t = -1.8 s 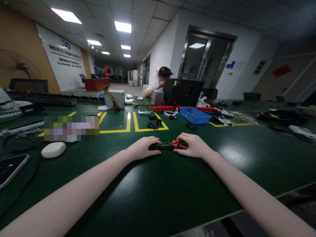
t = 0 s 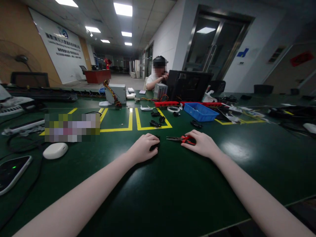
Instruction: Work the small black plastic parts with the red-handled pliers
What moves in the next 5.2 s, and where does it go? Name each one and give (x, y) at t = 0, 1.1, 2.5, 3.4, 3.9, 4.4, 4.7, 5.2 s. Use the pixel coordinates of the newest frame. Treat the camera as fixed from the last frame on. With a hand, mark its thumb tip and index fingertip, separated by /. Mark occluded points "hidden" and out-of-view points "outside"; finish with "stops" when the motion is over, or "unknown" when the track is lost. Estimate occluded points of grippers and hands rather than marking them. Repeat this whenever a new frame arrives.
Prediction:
red-handled pliers: (183, 140) (187, 139) (189, 140) (196, 140) (196, 140) (188, 137) (183, 136) (178, 141)
small black plastic part: (155, 146) (162, 143) (165, 147) (160, 149) (163, 145) stops
left hand: (157, 148)/(163, 143) (156, 146)/(164, 143) (160, 149)/(164, 149) (152, 150)/(155, 154) (159, 141)/(159, 142) (155, 139)/(159, 137) (156, 137)/(159, 137) (159, 140)/(161, 141)
right hand: (183, 143)/(186, 137) (187, 144)/(185, 136) (188, 144)/(186, 137) (169, 154)/(162, 144) (171, 146)/(167, 141) (187, 142)/(189, 137) (182, 141)/(183, 136) (178, 147)/(177, 140)

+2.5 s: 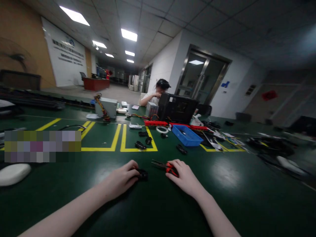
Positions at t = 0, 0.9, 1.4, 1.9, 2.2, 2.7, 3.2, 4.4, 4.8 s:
red-handled pliers: (167, 167) (171, 171) (171, 171) (167, 164) (160, 164) (153, 171) (158, 171) (155, 174) (155, 174)
left hand: (135, 177)/(140, 176) (127, 177)/(130, 182) (135, 167)/(136, 169) (131, 164)/(136, 163) (133, 163)/(137, 163) (135, 167)/(137, 167) (136, 171)/(140, 165) (135, 175)/(139, 174) (136, 175)/(138, 175)
right hand: (166, 172)/(166, 163) (143, 185)/(138, 172) (147, 174)/(144, 168) (166, 168)/(170, 162) (160, 169)/(161, 162) (154, 176)/(155, 167) (160, 175)/(161, 169) (157, 179)/(159, 172) (156, 180)/(158, 173)

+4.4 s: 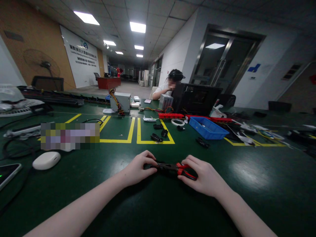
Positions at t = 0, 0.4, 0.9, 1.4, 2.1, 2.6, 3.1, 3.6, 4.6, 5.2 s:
left hand: (156, 169)/(160, 168) (157, 170)/(159, 169) (157, 169)/(159, 169) (157, 169)/(159, 168) (155, 169)/(163, 166) (154, 168)/(162, 164) (154, 167)/(162, 164) (153, 165)/(161, 160) (155, 171)/(163, 159) (156, 171)/(164, 162)

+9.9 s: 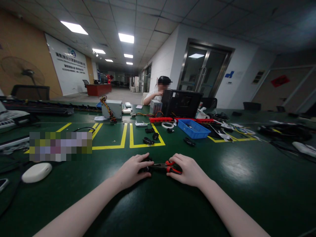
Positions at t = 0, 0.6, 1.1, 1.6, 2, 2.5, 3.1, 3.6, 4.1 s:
right hand: (168, 174)/(169, 164) (168, 172)/(168, 163) (168, 172)/(167, 162) (170, 173)/(169, 160) (171, 169)/(167, 156) (169, 169)/(168, 158) stops

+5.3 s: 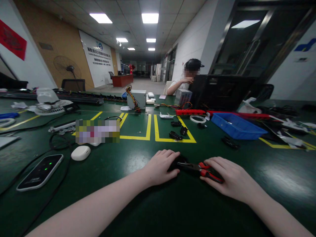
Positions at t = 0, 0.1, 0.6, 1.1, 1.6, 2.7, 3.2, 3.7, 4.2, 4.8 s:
left hand: (180, 171)/(183, 154) (181, 172)/(181, 154) (178, 167)/(182, 157) (177, 166)/(180, 165) (177, 166)/(180, 165) (179, 169)/(180, 166) (178, 170)/(179, 166) stops
right hand: (205, 175)/(204, 165) (205, 175)/(204, 165) (205, 175)/(204, 164) (207, 176)/(206, 163) (207, 176)/(205, 165) (208, 179)/(206, 168) (212, 180)/(206, 168) (210, 173)/(200, 163) (208, 171)/(202, 163) (207, 171)/(203, 164)

